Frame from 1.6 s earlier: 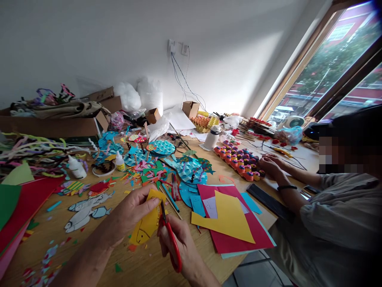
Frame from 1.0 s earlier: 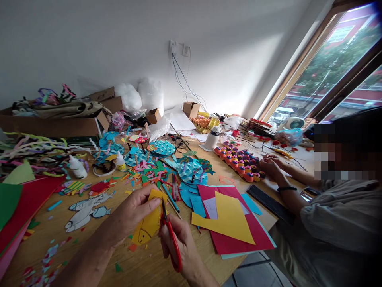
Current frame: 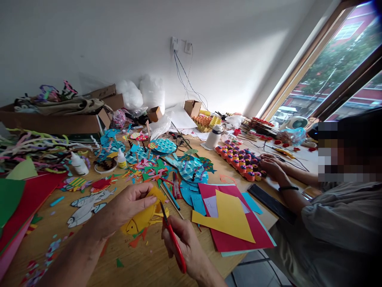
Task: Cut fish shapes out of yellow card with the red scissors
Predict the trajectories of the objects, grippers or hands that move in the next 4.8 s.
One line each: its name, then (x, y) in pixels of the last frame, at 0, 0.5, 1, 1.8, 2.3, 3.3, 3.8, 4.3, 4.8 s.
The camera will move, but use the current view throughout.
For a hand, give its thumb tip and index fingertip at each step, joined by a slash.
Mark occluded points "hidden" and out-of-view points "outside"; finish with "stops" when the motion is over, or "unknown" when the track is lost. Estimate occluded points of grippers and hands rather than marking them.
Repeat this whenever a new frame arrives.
red-handled scissors: (172, 236) (173, 234) (173, 235) (171, 221) (165, 223) (167, 225) stops
yellow card with fish drawing: (144, 214) (145, 216) (144, 215) (147, 188) (142, 188) (145, 188) (147, 187) (148, 185) (148, 183)
left hand: (162, 198)/(165, 200) (163, 200)/(163, 205) (161, 202)/(161, 204) (163, 191)/(160, 194) (156, 187)/(156, 191) (159, 189)/(158, 196) (160, 189)/(158, 197) (159, 190)/(158, 193) (160, 190)/(156, 198)
right hand: (162, 226)/(170, 245) (164, 223)/(169, 241) (163, 224)/(173, 243) (164, 206)/(162, 224) (158, 209)/(153, 227) (162, 211)/(161, 230) (162, 211)/(161, 230) (161, 214)/(165, 233) (159, 217)/(165, 233)

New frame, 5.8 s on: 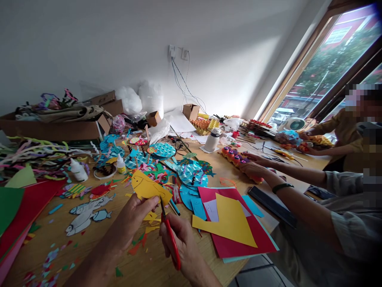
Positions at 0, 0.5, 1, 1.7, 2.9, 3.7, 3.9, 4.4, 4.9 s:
red-handled scissors: (169, 233) (172, 235) (178, 231) (176, 235) (174, 238) (173, 238) (173, 238) (174, 240) (173, 244)
yellow card with fish drawing: (150, 188) (150, 203) (155, 210) (155, 221) (155, 221) (153, 221) (152, 221) (149, 224) (143, 229)
left hand: (160, 196)/(157, 203) (145, 186)/(149, 182) (157, 205)/(157, 210) (165, 200)/(162, 206) (165, 199)/(163, 207) (165, 201)/(162, 209) (165, 201)/(162, 209) (163, 205)/(163, 214) (159, 209)/(155, 219)
right hand: (158, 221)/(167, 240) (163, 229)/(174, 241) (167, 222)/(176, 238) (167, 222)/(163, 242) (166, 224)/(163, 240) (165, 224)/(166, 242) (165, 225)/(166, 243) (163, 227)/(169, 247) (162, 235)/(171, 250)

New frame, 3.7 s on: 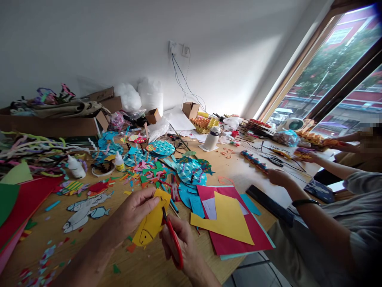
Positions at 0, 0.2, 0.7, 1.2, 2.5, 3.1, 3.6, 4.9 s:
red-handled scissors: (171, 235) (171, 235) (172, 238) (172, 242) (172, 242) (181, 217) (167, 222) (166, 227)
yellow card with fish drawing: (152, 218) (150, 219) (147, 222) (141, 226) (137, 234) (161, 191) (146, 192) (145, 196)
left hand: (163, 199)/(160, 207) (164, 199)/(160, 207) (162, 203)/(162, 212) (157, 207)/(154, 216) (158, 214)/(156, 225) (147, 194)/(160, 194) (159, 190)/(157, 192) (158, 190)/(156, 185)
right hand: (163, 222)/(164, 240) (163, 222)/(164, 240) (161, 224)/(167, 244) (160, 233)/(169, 248) (162, 237)/(173, 253) (176, 204)/(174, 223) (162, 206)/(160, 224) (158, 209)/(150, 224)

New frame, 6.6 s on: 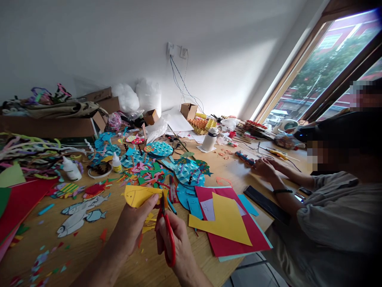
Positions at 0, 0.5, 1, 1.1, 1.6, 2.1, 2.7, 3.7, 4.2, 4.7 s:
yellow card with fish drawing: (145, 196) (143, 193) (144, 193) (144, 193) (145, 191) (146, 187) (147, 189) (148, 190) (148, 190) (151, 187)
left hand: (158, 192)/(156, 187) (158, 192)/(156, 186) (158, 193)/(159, 188) (158, 193)/(159, 188) (160, 193)/(159, 193) (159, 194)/(160, 195) (161, 194)/(164, 190) (162, 193)/(167, 189) (161, 194)/(164, 191) (161, 194)/(165, 195)
right hand: (162, 215)/(159, 234) (161, 217)/(161, 237) (161, 217)/(160, 234) (161, 218)/(160, 234) (162, 218)/(163, 237) (161, 220)/(164, 239) (163, 219)/(162, 237) (163, 218)/(162, 236) (164, 219)/(164, 236) (161, 221)/(168, 240)

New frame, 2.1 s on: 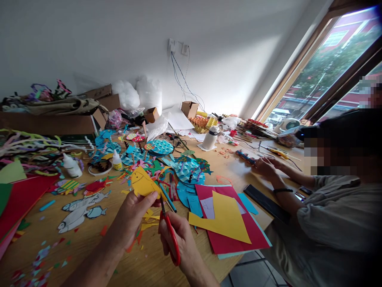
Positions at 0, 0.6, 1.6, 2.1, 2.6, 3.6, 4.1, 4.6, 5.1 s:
yellow card with fish drawing: (146, 185) (147, 187) (148, 187) (147, 187) (151, 184) (154, 185) stops
left hand: (159, 192)/(160, 192) (161, 192)/(164, 188) (162, 191)/(167, 187) (161, 192)/(164, 189) (161, 192)/(165, 193) (161, 196)/(161, 204) (162, 197)/(162, 203) (159, 196)/(158, 201) (158, 195)/(159, 199)
right hand: (161, 218)/(163, 236) (163, 217)/(162, 234) (163, 216)/(162, 233) (163, 216)/(164, 233) (161, 219)/(167, 238) (160, 219)/(168, 238) (160, 221)/(168, 239) (161, 226)/(169, 240) (160, 225)/(168, 240)

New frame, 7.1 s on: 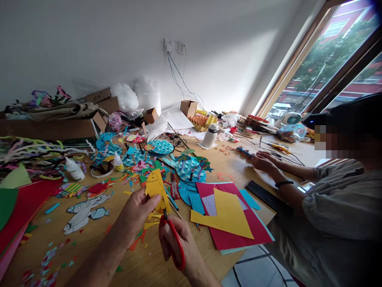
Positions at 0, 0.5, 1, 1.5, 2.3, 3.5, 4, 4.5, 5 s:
yellow card with fish drawing: (157, 190) (157, 191) (157, 191) (157, 192) (158, 194) (159, 195) (159, 199) (166, 207) (162, 205)
left hand: (165, 196)/(164, 195) (163, 194)/(163, 198) (164, 196)/(162, 202) (161, 193)/(154, 204) (162, 195)/(157, 204) (163, 193)/(163, 197) (159, 193)/(153, 194) (161, 200)/(159, 201) (162, 198)/(158, 205)
right hand: (163, 223)/(163, 240) (165, 220)/(164, 236) (161, 218)/(169, 237) (161, 219)/(167, 237) (162, 219)/(169, 237) (165, 221)/(173, 236) (165, 220)/(167, 237) (169, 222)/(167, 240) (165, 219)/(161, 237)

